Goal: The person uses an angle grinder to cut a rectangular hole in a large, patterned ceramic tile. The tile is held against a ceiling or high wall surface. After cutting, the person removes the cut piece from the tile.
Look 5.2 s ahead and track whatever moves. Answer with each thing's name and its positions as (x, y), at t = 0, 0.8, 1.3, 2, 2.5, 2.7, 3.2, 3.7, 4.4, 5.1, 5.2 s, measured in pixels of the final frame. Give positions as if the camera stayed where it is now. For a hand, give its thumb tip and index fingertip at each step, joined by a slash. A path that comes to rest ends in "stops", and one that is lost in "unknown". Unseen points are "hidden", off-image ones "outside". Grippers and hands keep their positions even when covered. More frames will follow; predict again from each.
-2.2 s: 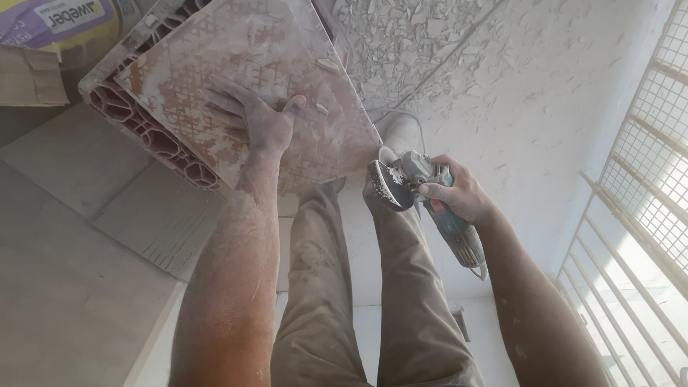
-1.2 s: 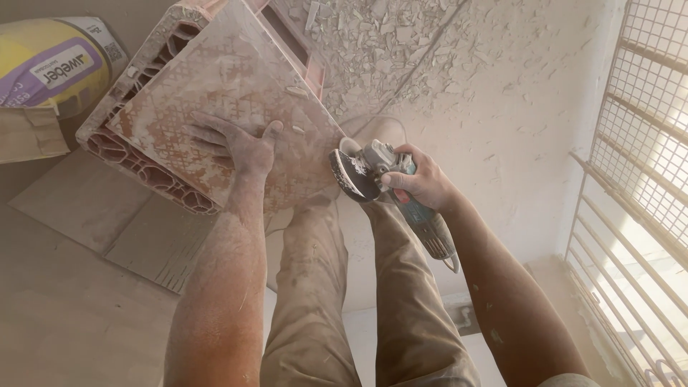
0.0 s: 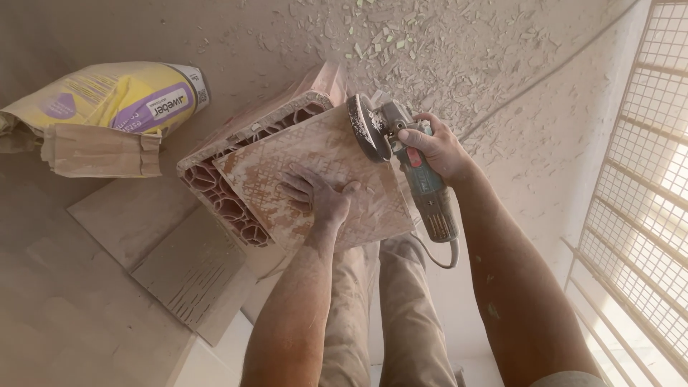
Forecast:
teal corded angle grinder: (411, 156) (493, 305) (470, 272) (448, 282) (445, 280) (445, 278) (443, 257) (434, 203) (443, 270) (429, 171) (427, 161)
reddish tile with patterned back: (317, 177) (323, 177) (323, 161) (326, 170) (328, 170) (327, 170) (326, 166) (330, 168) stops
left hand: (359, 187)/(293, 167) (351, 215)/(335, 157) (365, 169)/(303, 137) (364, 174)/(303, 146) (362, 174)/(302, 146) (365, 173)/(302, 146) (368, 174)/(304, 145) (374, 174)/(306, 143) (370, 175)/(305, 143) stops
right hand: (380, 146)/(394, 133) (486, 293)/(483, 275) (469, 261)/(468, 249) (444, 270)/(444, 260) (440, 268)/(440, 255) (440, 266)/(441, 253) (436, 246)/(438, 231) (417, 195)/(423, 174) (431, 262)/(435, 240) (410, 163)/(419, 140) (410, 150)/(420, 131)

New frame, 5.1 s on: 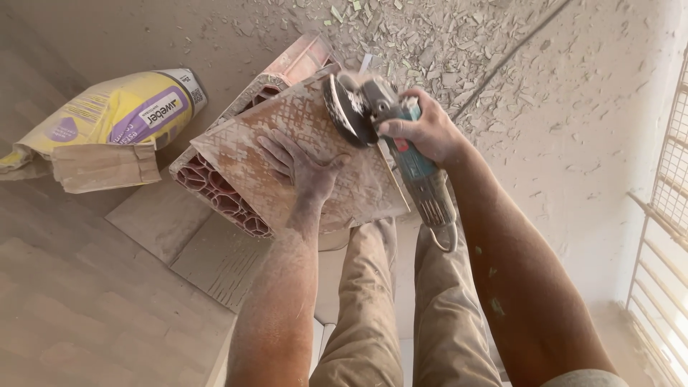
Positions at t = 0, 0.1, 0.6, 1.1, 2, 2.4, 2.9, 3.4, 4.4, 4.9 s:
teal corded angle grinder: (398, 140) (391, 129) (445, 240) (501, 287) (457, 262) (447, 258) (455, 266) (444, 246) (419, 194) (478, 290)
reddish tile with patterned back: (304, 156) (304, 154) (303, 156) (320, 161) (308, 152) (307, 153) (308, 153) (305, 147) (298, 153) (303, 166)
left hand: (351, 157)/(273, 130) (349, 156)/(272, 129) (353, 157)/(274, 130) (362, 206)/(343, 144) (348, 166)/(269, 131) (349, 164)/(268, 132) (349, 163)/(268, 132) (348, 167)/(269, 133) (337, 170)/(270, 135) (339, 185)/(283, 137)
right hand: (367, 134)/(386, 104) (362, 120)/(384, 93) (419, 238)/(430, 210) (484, 277)/(494, 250) (442, 256)/(450, 227) (435, 252)/(442, 225) (440, 257)/(443, 235) (426, 243)/(431, 218) (388, 191)/(403, 164) (465, 282)/(469, 256)

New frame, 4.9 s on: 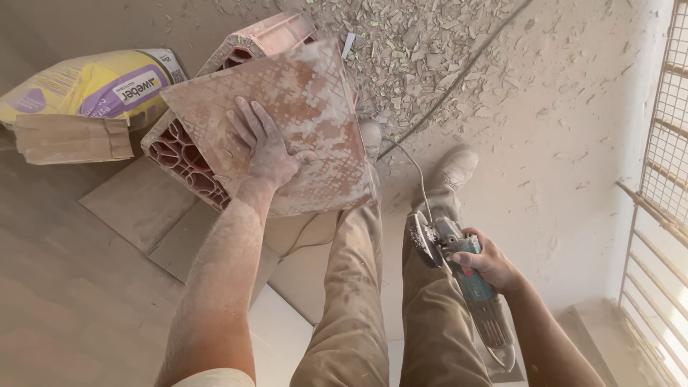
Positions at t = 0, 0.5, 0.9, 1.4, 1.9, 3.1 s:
teal corded angle grinder: (462, 267) (464, 253) (436, 244) (425, 224) (381, 117) (460, 282)
left hand: (316, 154)/(255, 99) (301, 188)/(331, 144) (317, 167)/(267, 97) (313, 168)/(266, 99) (310, 167)/(268, 103) (285, 197)/(233, 190)
right hand: (449, 257)/(454, 232) (439, 247)/(450, 217) (424, 235)/(431, 210) (406, 217)/(412, 194) (353, 109)/(369, 85) (443, 285)/(449, 250)

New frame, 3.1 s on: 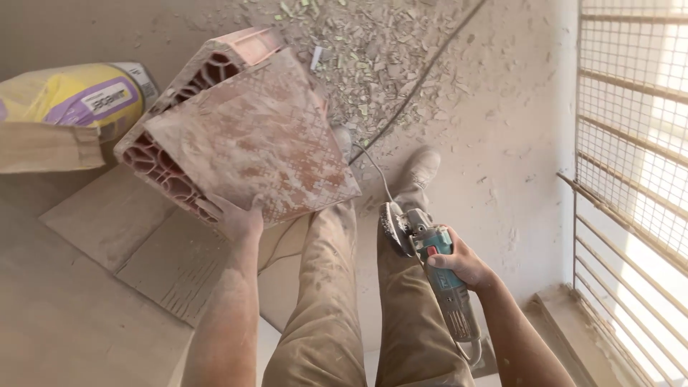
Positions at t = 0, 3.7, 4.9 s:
teal corded angle grinder: (435, 261) (339, 271) (408, 279)
reddish tile with patterned back: (256, 142) (102, 208) (102, 208)
grey tile with ridged adhesive: (177, 267) (143, 271) (199, 333)
left hand: (265, 199)/(212, 194) (179, 285)/(160, 287) (226, 365)/(228, 358)
right hand: (420, 264)/(423, 235) (337, 292)/(348, 265) (402, 298)/(414, 270)

